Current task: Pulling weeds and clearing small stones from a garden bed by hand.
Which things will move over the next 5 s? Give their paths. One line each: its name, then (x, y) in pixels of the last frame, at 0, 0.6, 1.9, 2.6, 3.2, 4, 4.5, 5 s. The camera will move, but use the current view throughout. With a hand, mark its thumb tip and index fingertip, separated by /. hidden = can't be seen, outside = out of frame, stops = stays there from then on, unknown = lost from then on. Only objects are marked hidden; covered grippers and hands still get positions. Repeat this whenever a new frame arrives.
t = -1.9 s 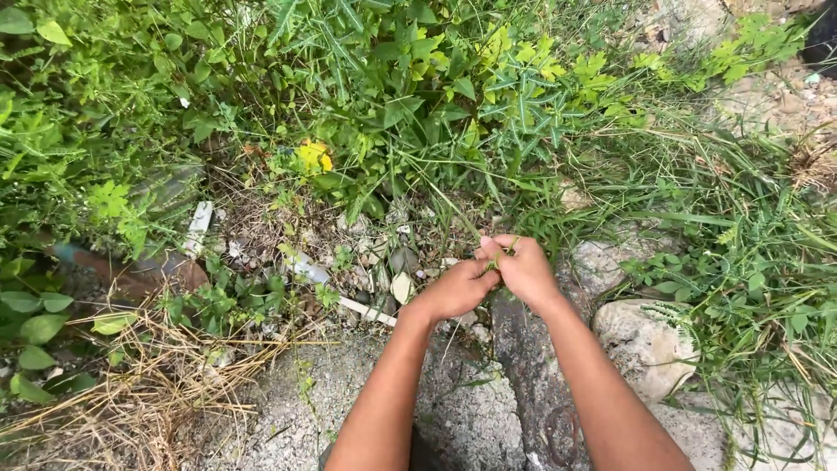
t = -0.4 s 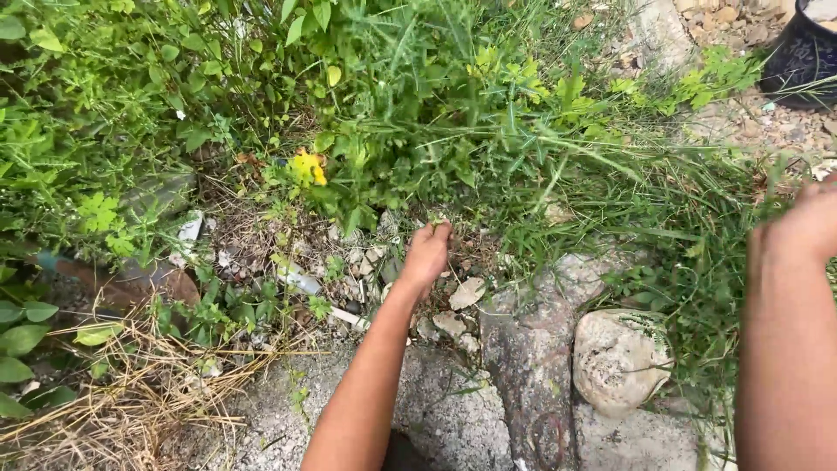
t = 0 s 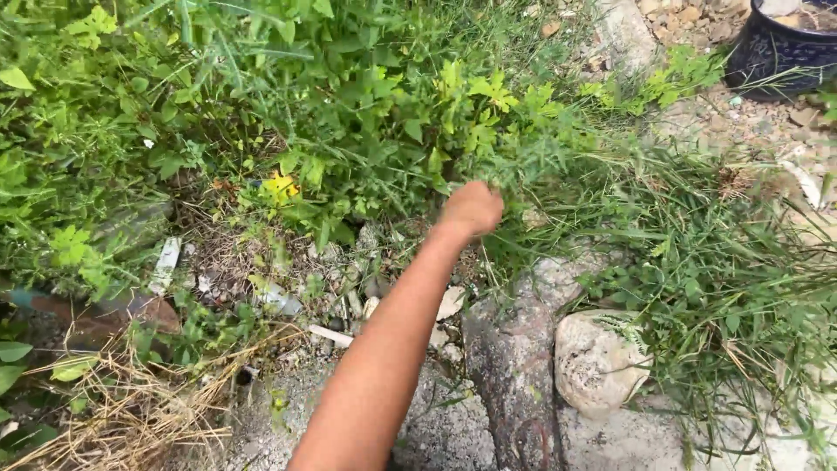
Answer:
left hand: (499, 196)/(491, 205) (635, 161)/(617, 163) (471, 240)/(481, 238) (302, 328)/(299, 299) (325, 324)/(324, 327) (366, 362)/(362, 376) (360, 357)/(365, 365) (349, 267)/(357, 277)

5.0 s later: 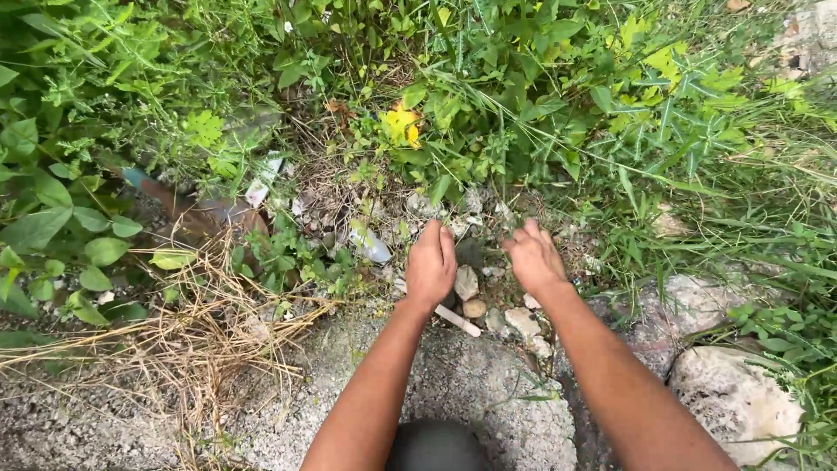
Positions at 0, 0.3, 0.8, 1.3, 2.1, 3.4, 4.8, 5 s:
bunch of long grass weeds: hidden hidden (485, 289) (579, 254) (689, 237) hidden hidden hidden
handful of thin weeds: hidden hidden hidden hidden hidden (614, 274) (632, 272) (654, 268)
left hand: (448, 233)/(451, 246) (478, 236)/(478, 246) (468, 257)/(475, 262) (567, 218)/(585, 229) (630, 265)/(629, 243) (474, 226)/(486, 227) (536, 296)/(530, 310) (532, 287)/(534, 294)
right hand: (516, 258)/(507, 254) (552, 281)/(541, 279) (491, 296)/(480, 300) (582, 251)/(572, 255) (759, 194)/(715, 212) (610, 288)/(605, 294) (637, 299)/(623, 307) (663, 286)/(646, 299)

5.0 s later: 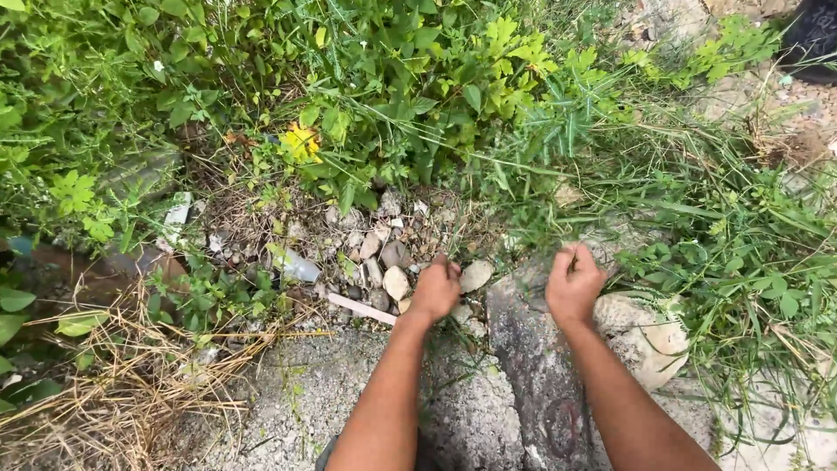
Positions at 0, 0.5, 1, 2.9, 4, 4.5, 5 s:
handful of thin weeds: (556, 233) (482, 198) (457, 305) hidden hidden hidden hidden
left hand: (458, 272)/(462, 278) (482, 224)/(488, 244) (452, 304)/(458, 312) (468, 277)/(467, 274) (446, 305)/(440, 310) (446, 295)/(441, 292) (443, 265)/(449, 273)
right hand: (566, 247)/(555, 262) (489, 206)/(478, 207) (465, 318)/(454, 320) unknown

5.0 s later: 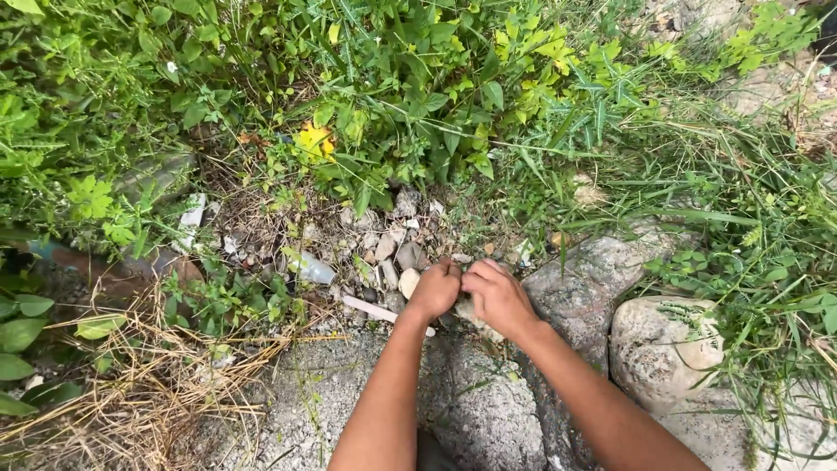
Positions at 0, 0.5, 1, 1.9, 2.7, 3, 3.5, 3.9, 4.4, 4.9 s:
flat pale stick: (378, 311) (378, 311) (378, 311) (378, 311) (378, 311) (378, 311) (378, 311) (378, 311) (369, 314) (472, 305)
tuft of grass weeds: hidden (445, 253) (449, 271) (471, 261) (802, 106) hidden hidden hidden hidden hidden
left hand: (460, 266)/(465, 274) (424, 242)/(435, 265) (409, 247)/(431, 264) (450, 231)/(449, 237) (475, 281)/(475, 287) (488, 359)/(471, 350) (445, 345)/(437, 338) (419, 305)/(416, 305) (427, 333)/(420, 320) (472, 277)/(476, 276)
right hand: (472, 287)/(463, 293) (445, 218)/(467, 213) (481, 264)/(469, 262) (489, 263)/(464, 264) (802, 119)/(825, 115) (676, 201)/(709, 170) (471, 357)/(500, 334) (505, 356)/(504, 349) (526, 296)/(523, 310) (836, 178)/outside

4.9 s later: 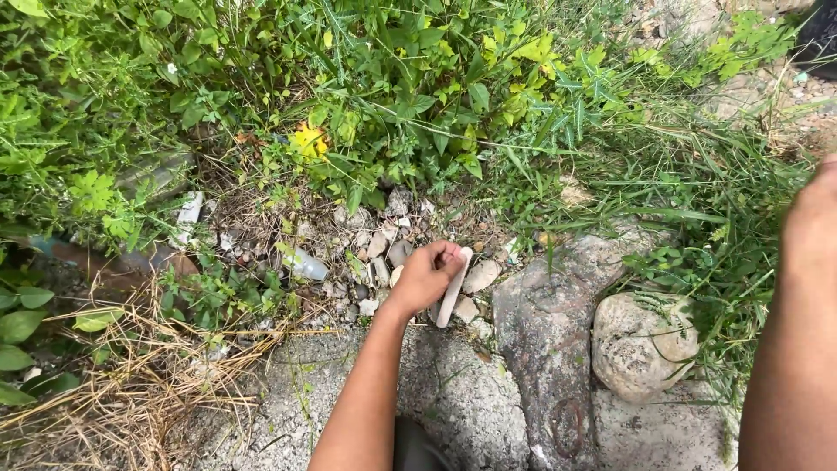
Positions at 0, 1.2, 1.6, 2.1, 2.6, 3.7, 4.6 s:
flat pale stick: (454, 288) (756, 371) stops
pile of pulled grass and weeds: (732, 249) (732, 249) (732, 249) (750, 257) (764, 262) (731, 238) (731, 238)
left hand: (459, 266)/(462, 266) (442, 277)/(446, 280) (445, 278)/(449, 280) (441, 278)/(447, 281) (426, 282)/(432, 281) (443, 223)/(455, 194) (411, 301)/(414, 309)
right hand: (801, 170)/(828, 189) (733, 190)/(717, 174) (479, 289)/(466, 290) (697, 288)/(689, 256) (824, 283)/(814, 258) (509, 350)/(497, 328) (510, 351)/(502, 339)

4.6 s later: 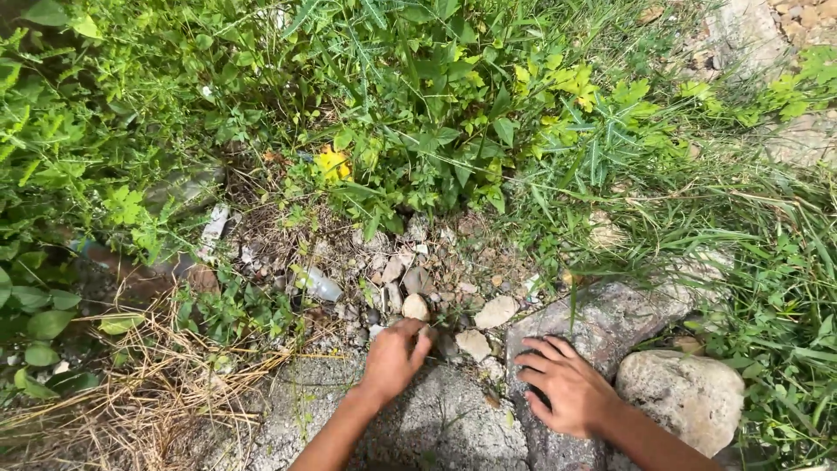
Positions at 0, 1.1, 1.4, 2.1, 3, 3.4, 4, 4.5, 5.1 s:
small leafy weed clump: hidden hidden hidden hidden hidden hidden hidden (467, 336) (571, 263)
left hand: (424, 333)/(426, 341) (353, 444)/(352, 433) (351, 447)/(352, 434) (346, 417)/(350, 421) (353, 405)/(350, 403) (350, 405)/(349, 408) (353, 405)/(355, 395) (443, 332)/(455, 338) (441, 310)/(446, 301)
right hand: (524, 398)/(517, 382) (513, 335)/(512, 321) (443, 248)/(454, 221) (510, 293)/(495, 298) (511, 320)/(503, 301) (499, 328)/(490, 328) (481, 290)/(468, 285) (478, 310)/(456, 312) (590, 255)/(581, 252)

